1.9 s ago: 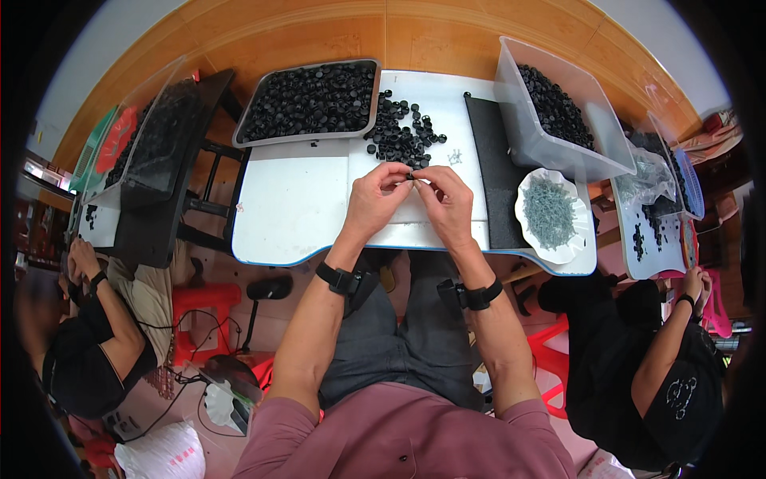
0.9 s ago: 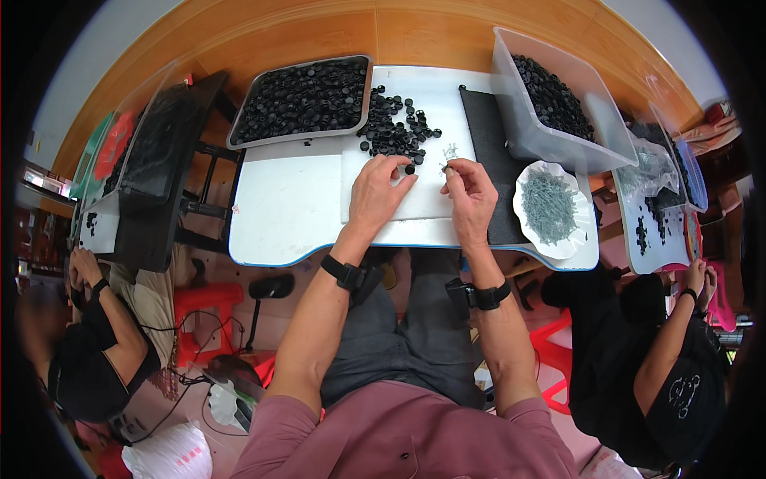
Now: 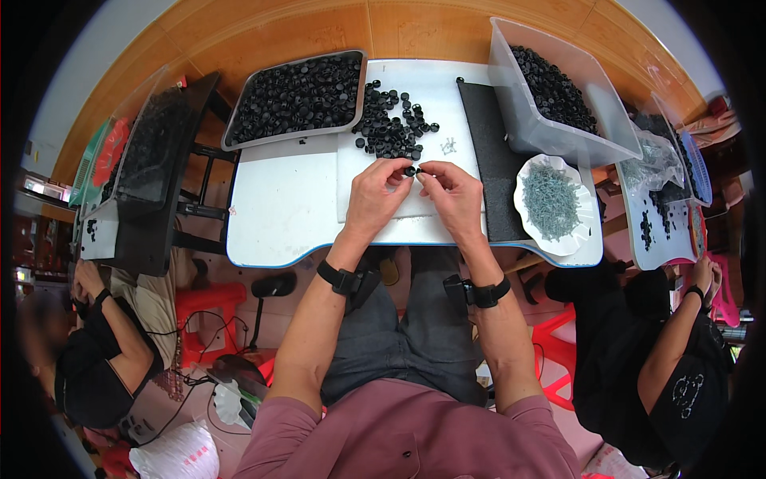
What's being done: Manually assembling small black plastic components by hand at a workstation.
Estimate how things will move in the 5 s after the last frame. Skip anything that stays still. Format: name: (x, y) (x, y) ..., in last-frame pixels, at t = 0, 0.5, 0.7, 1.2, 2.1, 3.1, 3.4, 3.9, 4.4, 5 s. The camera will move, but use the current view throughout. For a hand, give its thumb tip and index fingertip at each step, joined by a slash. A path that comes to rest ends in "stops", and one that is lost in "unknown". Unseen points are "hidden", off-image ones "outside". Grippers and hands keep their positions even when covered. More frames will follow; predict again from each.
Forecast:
left hand: (408, 179)/(409, 162) (411, 180)/(411, 165) (412, 179)/(410, 162) (412, 180)/(409, 164) (414, 181)/(409, 166) (413, 181)/(408, 166) (413, 181)/(408, 164) (413, 179)/(407, 165) (411, 177)/(409, 167) (332, 91)/(321, 69)
right hand: (420, 176)/(422, 167) (420, 176)/(420, 169) (421, 176)/(421, 169) (423, 175)/(423, 168) (421, 174)/(423, 172) (418, 175)/(419, 175) (416, 175)/(416, 175) (422, 168)/(417, 172) (432, 164)/(432, 170) (426, 161)/(425, 166)

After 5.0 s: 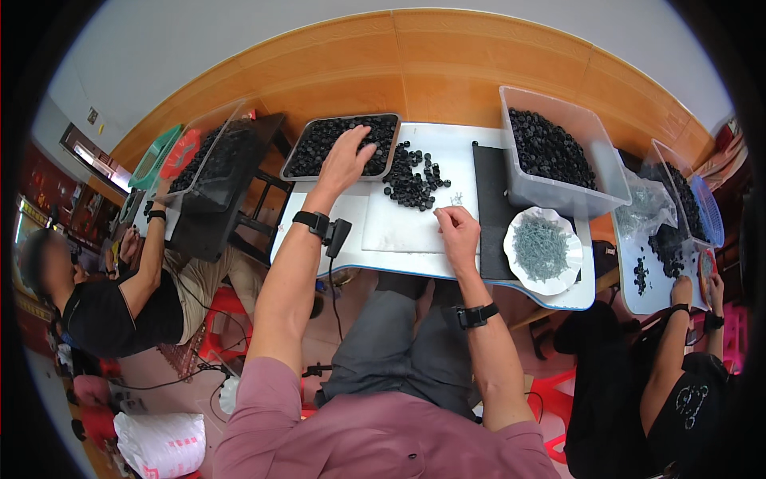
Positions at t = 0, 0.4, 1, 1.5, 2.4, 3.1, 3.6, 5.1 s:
left hand: (372, 149)/(365, 129) (385, 188)/(381, 168) (423, 214)/(426, 212) (427, 223)/(430, 214) (432, 227)/(433, 224) (432, 230)/(433, 225) (431, 228)/(430, 224) (424, 222)/(424, 214)
right hand: (439, 212)/(439, 216) (440, 215)/(441, 219) (471, 211)/(469, 211) (460, 222)/(456, 216) (440, 228)/(440, 224) (444, 230)/(441, 222) (441, 228)/(442, 225) (444, 222)/(445, 218)

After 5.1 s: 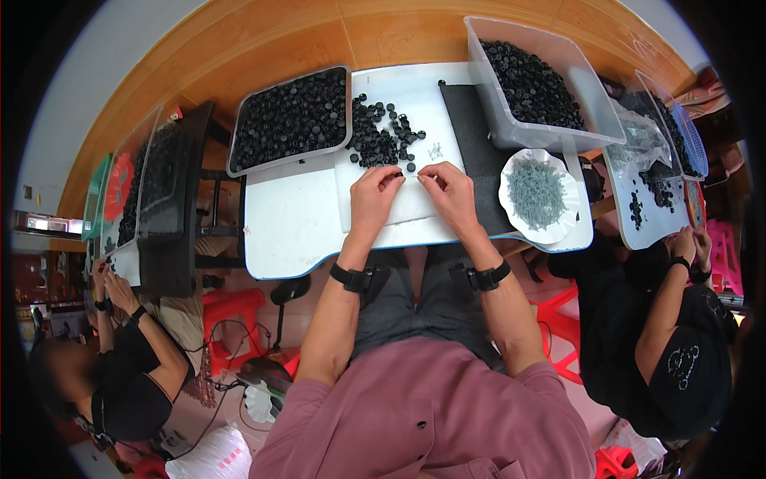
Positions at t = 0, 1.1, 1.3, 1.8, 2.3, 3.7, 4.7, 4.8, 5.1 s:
small black plastic insert: (399, 176) (406, 182) (407, 183) (409, 181) hidden (415, 180) stops

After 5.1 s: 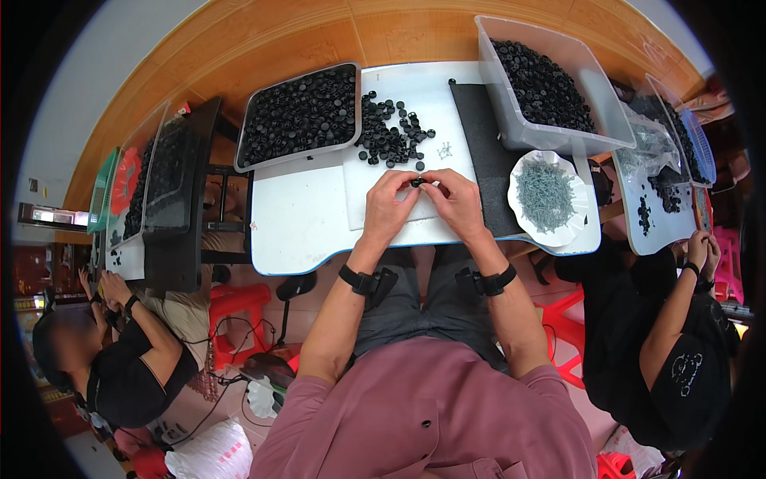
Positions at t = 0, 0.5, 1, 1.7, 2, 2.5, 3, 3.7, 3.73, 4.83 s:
left hand: (418, 189)/(416, 174) (418, 189)/(414, 174) (419, 188)/(412, 174) (420, 186)/(413, 174) (420, 186)/(414, 174) (419, 186)/(413, 175) (414, 183)/(411, 173) (414, 186)/(415, 179) (415, 185)/(415, 179) (372, 167)/(369, 154)
right hand: (425, 186)/(425, 175) (426, 185)/(424, 175) (426, 180)/(422, 172) (427, 181)/(423, 173) (428, 180)/(425, 172) (426, 179)/(422, 175) (421, 183)/(415, 176) (425, 189)/(419, 176) (425, 187)/(420, 175) (448, 168)/(447, 160)

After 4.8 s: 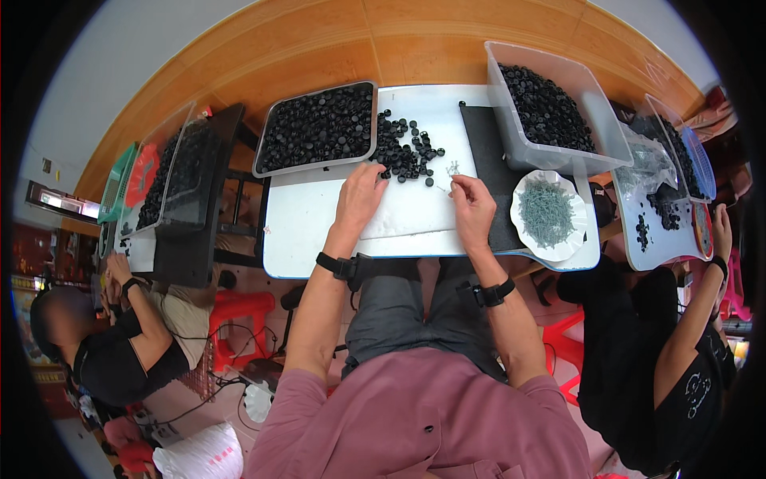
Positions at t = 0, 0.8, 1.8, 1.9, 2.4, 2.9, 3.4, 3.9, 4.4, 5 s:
small black plastic insert: hidden (399, 187) hidden hidden (402, 190) (408, 193) stops
left hand: (384, 181)/(382, 169) (398, 192)/(397, 184) (403, 190)/(403, 180) (400, 188)/(401, 179) (396, 186)/(403, 185) (402, 189)/(408, 187) (403, 190)/(410, 189) (406, 191)/(412, 190) (412, 199)/(414, 192) (411, 196)/(412, 191)
right hand: (455, 185)/(455, 178) (445, 189)/(443, 184) (439, 195)/(438, 185) (451, 189)/(452, 180) (442, 193)/(444, 188) (421, 198)/(420, 193) (418, 198)/(418, 193) (417, 196)/(418, 192) (423, 196)/(424, 192) (420, 203)/(421, 190)

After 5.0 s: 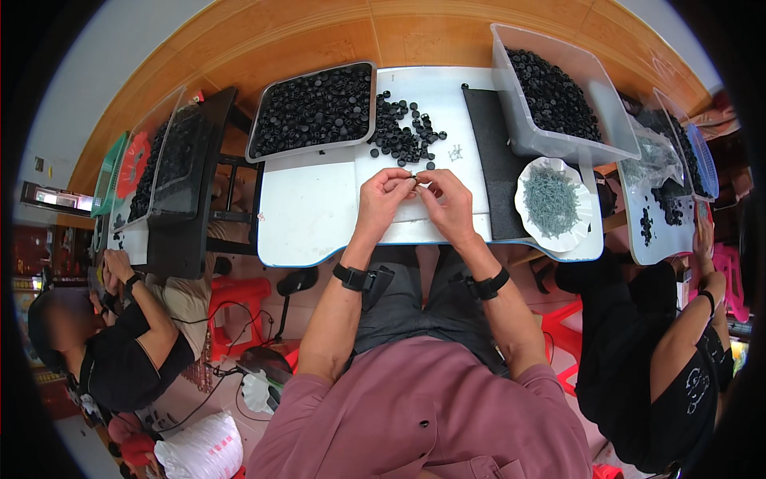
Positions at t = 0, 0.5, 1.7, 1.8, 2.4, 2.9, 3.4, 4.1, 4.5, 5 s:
left hand: (411, 180)/(413, 175) (412, 180)/(417, 179) (431, 184)/(425, 172) stops
right hand: (420, 188)/(422, 175) (421, 188)/(425, 179) (440, 180)/(440, 171) (439, 181)/(439, 172) (437, 181)/(436, 173) (435, 177)/(433, 174) stops

